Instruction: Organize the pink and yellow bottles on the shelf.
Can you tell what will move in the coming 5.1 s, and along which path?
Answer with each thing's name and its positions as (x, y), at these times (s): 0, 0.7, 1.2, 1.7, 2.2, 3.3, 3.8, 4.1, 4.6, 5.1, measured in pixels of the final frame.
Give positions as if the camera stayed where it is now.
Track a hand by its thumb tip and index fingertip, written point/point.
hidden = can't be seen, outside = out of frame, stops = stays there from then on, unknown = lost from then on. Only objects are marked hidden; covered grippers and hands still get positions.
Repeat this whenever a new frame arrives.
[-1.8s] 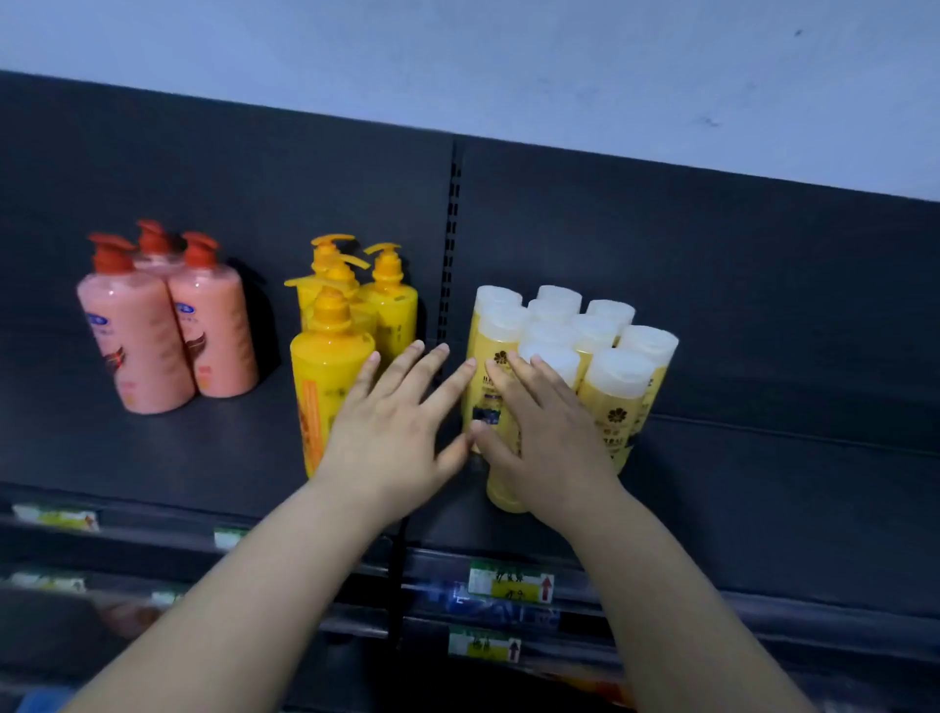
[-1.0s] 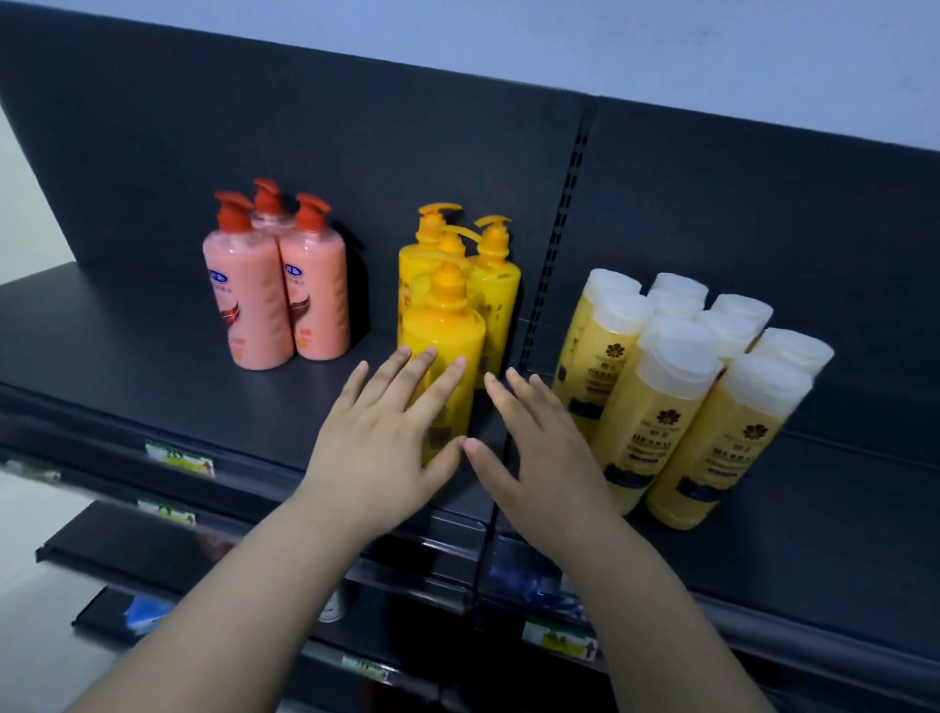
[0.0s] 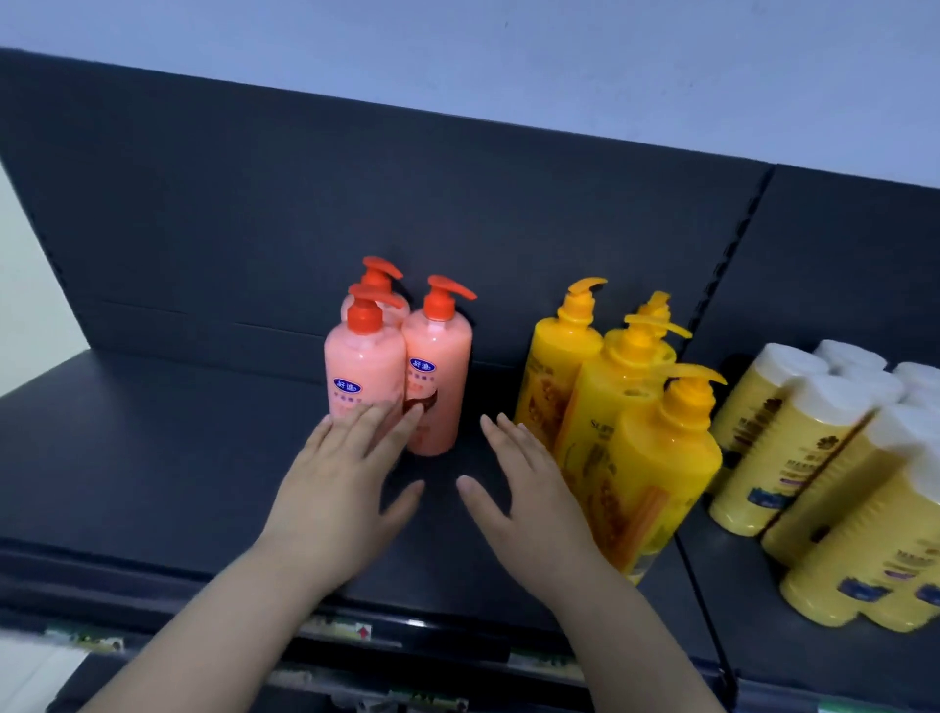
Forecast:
pink pump bottle: (366, 375) (368, 394) (358, 416) (356, 416) (356, 416) (372, 394) (373, 378) (370, 369) (384, 366) (384, 366)
pink pump bottle: (436, 375) (434, 373) (429, 388) (431, 390) (433, 387) (443, 415) (387, 449) (352, 456) (340, 448) (347, 438)
pink pump bottle: (380, 309) (380, 309) (380, 309) (375, 333) (392, 324) (402, 328) stops
left hand: (418, 487)/(410, 417) (387, 388)/(366, 316) (327, 424)/(361, 320) (373, 344)/(379, 285) (382, 342)/(383, 295) (376, 390)/(366, 302) (370, 393)/(348, 299) (325, 382)/(360, 329) (313, 383)/(360, 339) (306, 450)/(306, 391)
right hand: (458, 474)/(480, 404) (398, 343)/(449, 312) (395, 362)/(437, 317) (397, 363)/(444, 320) (399, 365)/(444, 318) (426, 400)/(461, 346) (364, 438)/(405, 371) (323, 434)/(374, 364) (305, 416)/(375, 356) (381, 451)/(421, 370)

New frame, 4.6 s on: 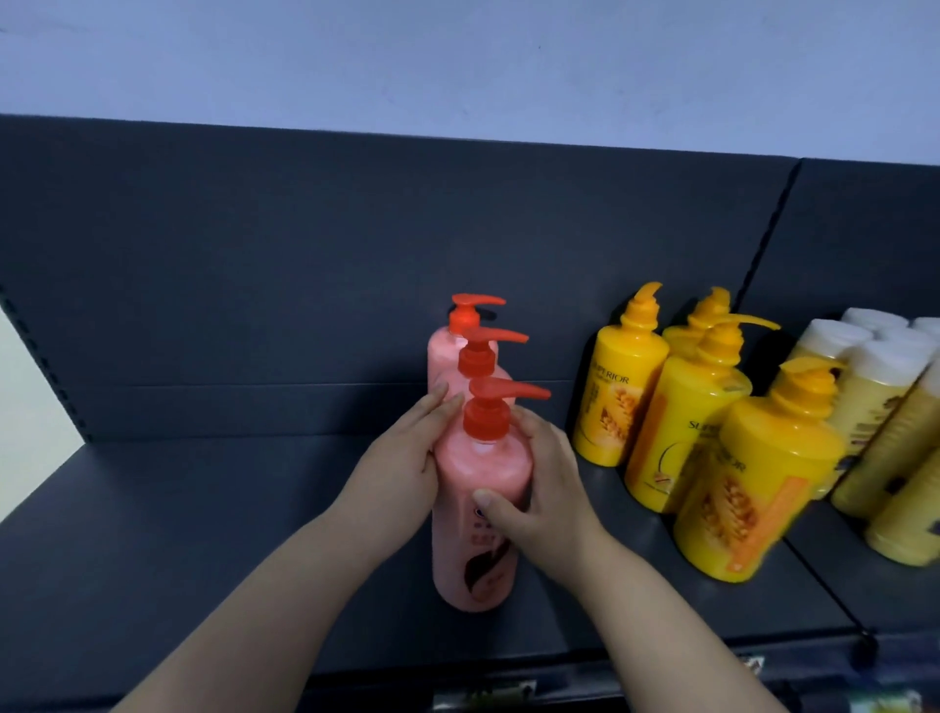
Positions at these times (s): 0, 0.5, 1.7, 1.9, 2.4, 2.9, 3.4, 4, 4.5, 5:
yellow pump bottle: (618, 385) (618, 385) (618, 385) (618, 385) (628, 384) (623, 383) (626, 382) (622, 385) (627, 382) (665, 345)
yellow pump bottle: (695, 335) (695, 335) (695, 335) (695, 335) (699, 351) (704, 353) (690, 347) (695, 349) (692, 342) (730, 339)
yellow pump bottle: (686, 423) (686, 423) (686, 423) (686, 423) (686, 423) (686, 423) (686, 423) (686, 423) (686, 423) (685, 403)
yellow pump bottle: (758, 482) (758, 482) (758, 482) (758, 482) (758, 482) (758, 482) (758, 482) (758, 482) (758, 482) (780, 474)
left hand: (423, 442)/(463, 386) (433, 516)/(409, 451) (703, 436)/(681, 373) (675, 435)/(656, 378) (644, 361)/(617, 318) (655, 348)/(618, 324) (652, 336)/(621, 326) (628, 336)/(606, 309) (615, 330)/(604, 307) (698, 380)/(683, 339)
right hand: (465, 483)/(492, 401) (546, 504)/(549, 408) outside (894, 395)/(876, 354) (708, 336)/(711, 323) (702, 353)/(680, 333) (681, 348)/(688, 326) (700, 347)/(682, 314) (704, 341)/(686, 319) (790, 352)/(776, 358)

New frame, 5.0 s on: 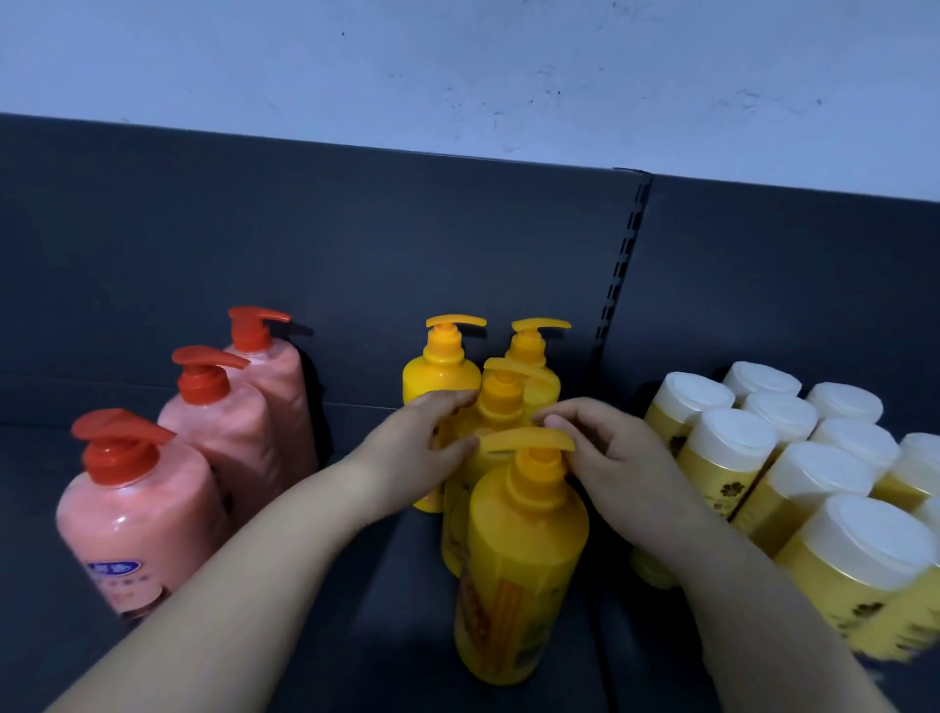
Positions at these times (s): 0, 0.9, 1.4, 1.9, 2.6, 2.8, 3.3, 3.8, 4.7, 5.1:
yellow pump bottle: (480, 456) (476, 481) (451, 496) (431, 509) (426, 480) (427, 481) (418, 453) stops
yellow pump bottle: (519, 566) (544, 545) (545, 517) (524, 509) (511, 487) (512, 485) (514, 465) stops
left hand: (476, 431)/(481, 380) (496, 452)/(461, 385) (481, 480)/(442, 420) (456, 507)/(431, 435) (439, 452)/(414, 394) (448, 451)/(406, 385) (455, 549)/(443, 461) (584, 647)/(586, 509) (749, 390)/(750, 340) (687, 414)/(715, 371)
right hand: (546, 415)/(525, 420) (510, 548)/(588, 423) (538, 523)/(579, 416) (510, 514)/(532, 414) (498, 484)/(526, 390) (500, 482)/(538, 388) (483, 546)/(532, 438) (591, 649)/(652, 505) outside (764, 386)/(740, 353)

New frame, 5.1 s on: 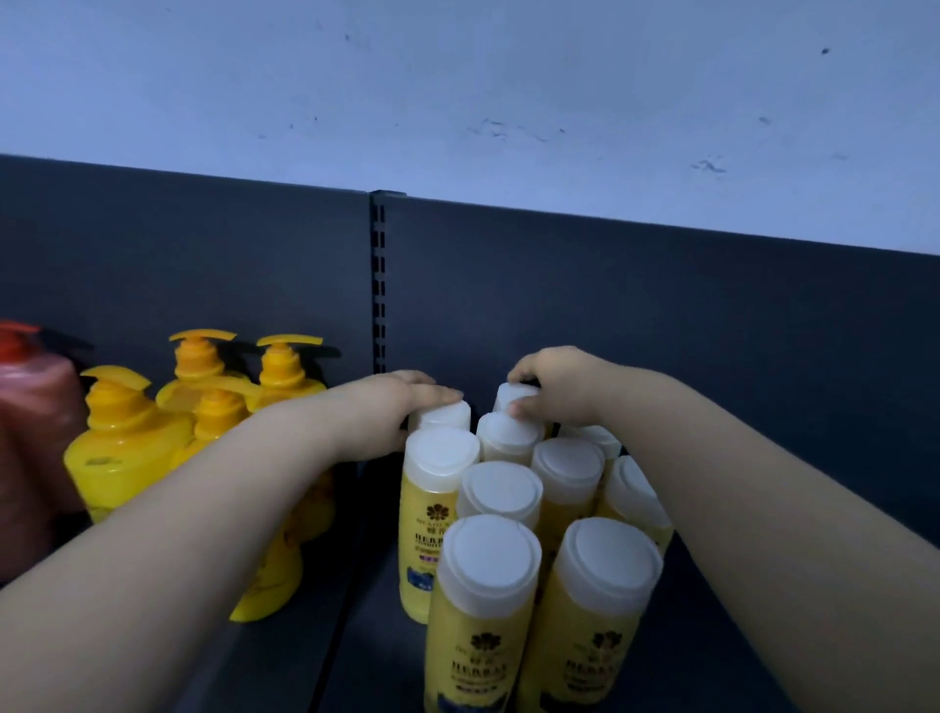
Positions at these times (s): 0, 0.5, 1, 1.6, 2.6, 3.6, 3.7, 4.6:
small yellow white-capped bottle: (441, 419) (456, 410) (448, 407) (448, 388) stops
small yellow white-capped bottle: (435, 522) (435, 522) (435, 522) (436, 507) (444, 425) stops
small yellow white-capped bottle: (498, 497) (498, 497) (498, 497) (498, 497) (501, 498) (426, 529) (423, 532) (449, 457)
small yellow white-capped bottle: (562, 485) (562, 485) (562, 485) (562, 485) (557, 476) (525, 492) (525, 494) (537, 475)
left hand: (428, 433)/(468, 390) (451, 421)/(469, 364) (443, 403)/(462, 357) (458, 475)/(485, 418) (528, 507)/(544, 457) (444, 502)/(474, 429) (446, 514)/(479, 431) (536, 592)/(544, 515)
right hand: (506, 405)/(506, 373) (529, 417)/(500, 377) (514, 395)/(511, 387) (493, 459)/(483, 408) (551, 487)/(530, 424) (511, 495)/(504, 429) (515, 496)/(509, 431) (563, 602)/(554, 531)

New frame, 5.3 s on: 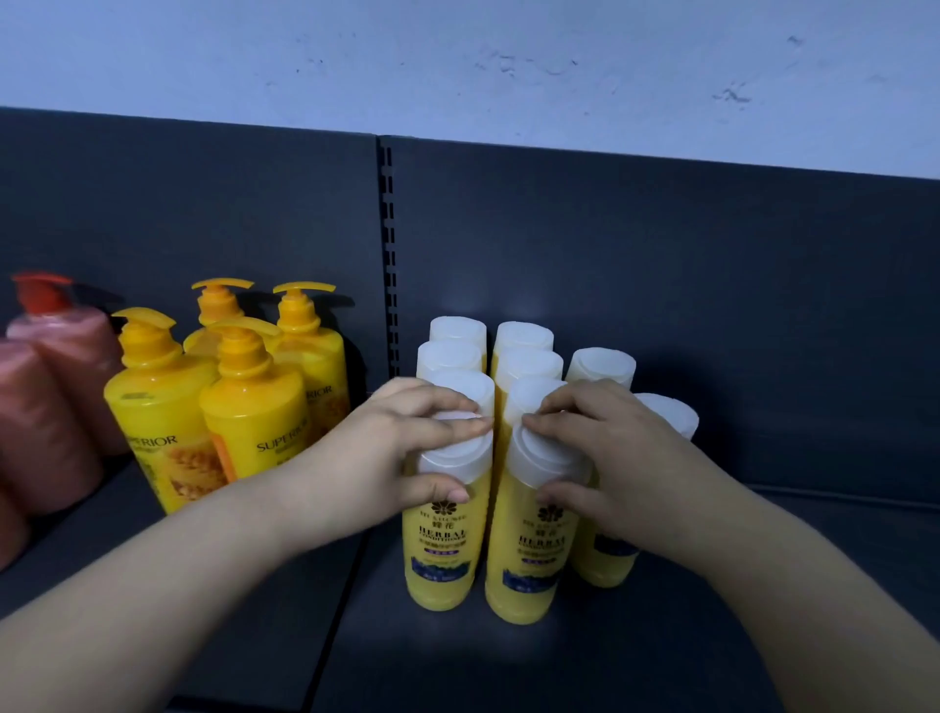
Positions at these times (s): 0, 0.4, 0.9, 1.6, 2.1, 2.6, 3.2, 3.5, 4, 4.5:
small yellow white-capped bottle: (446, 517) (452, 443) stops
small yellow white-capped bottle: (535, 526) (542, 449) stops
small yellow white-capped bottle: (629, 492) (629, 492) (639, 502) (637, 582) (481, 603) (438, 577) stops
small yellow white-capped bottle: (599, 370) (599, 370) (614, 365) (692, 473) (593, 622) (530, 586) stops
left hand: (474, 497)/(491, 421) (562, 435)/(558, 388) (685, 440)/(666, 401) (702, 568)/(682, 481) (523, 592)/(533, 475) (448, 581)/(444, 487) (460, 351)/(462, 327) unknown
right hand: (522, 486)/(506, 399) (613, 359)/(607, 332) (626, 372)/(631, 369) (673, 473)/(669, 424) (605, 598)/(567, 520) (545, 566)/(508, 477) (524, 356)/(523, 325) (531, 361)/(532, 367) (528, 342)/(533, 373) (518, 320)/(514, 335)

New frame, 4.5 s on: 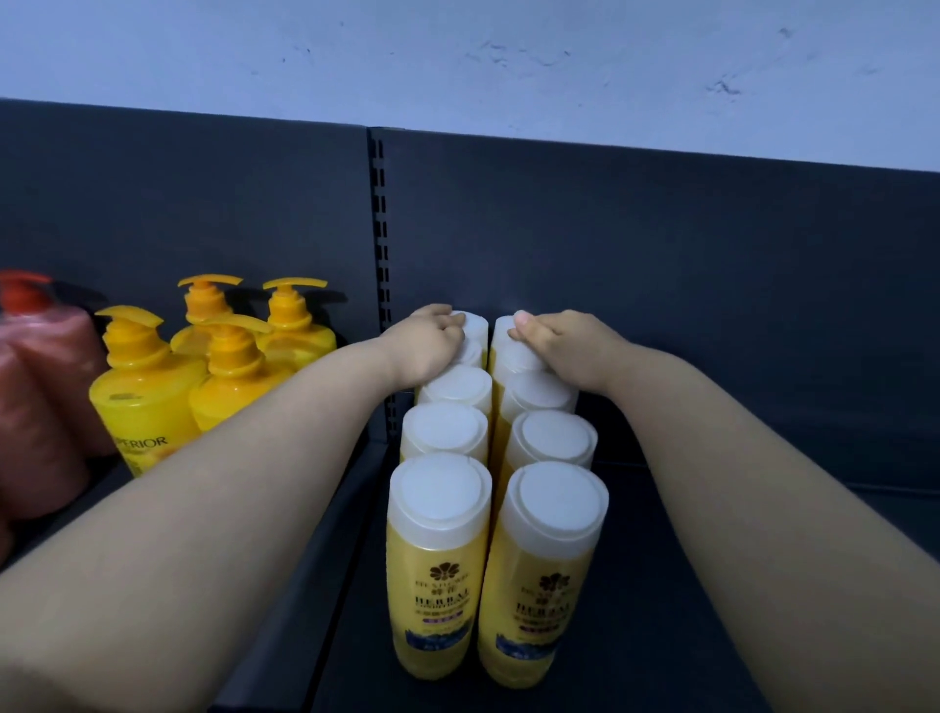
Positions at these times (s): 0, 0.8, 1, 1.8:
left hand: (458, 320)/(464, 314) (481, 375)/(496, 331) (489, 410)/(504, 350) (393, 439)/(422, 331)
right hand: (514, 314)/(509, 330) (515, 375)/(506, 345) (495, 419)/(504, 366) (409, 431)/(456, 353)

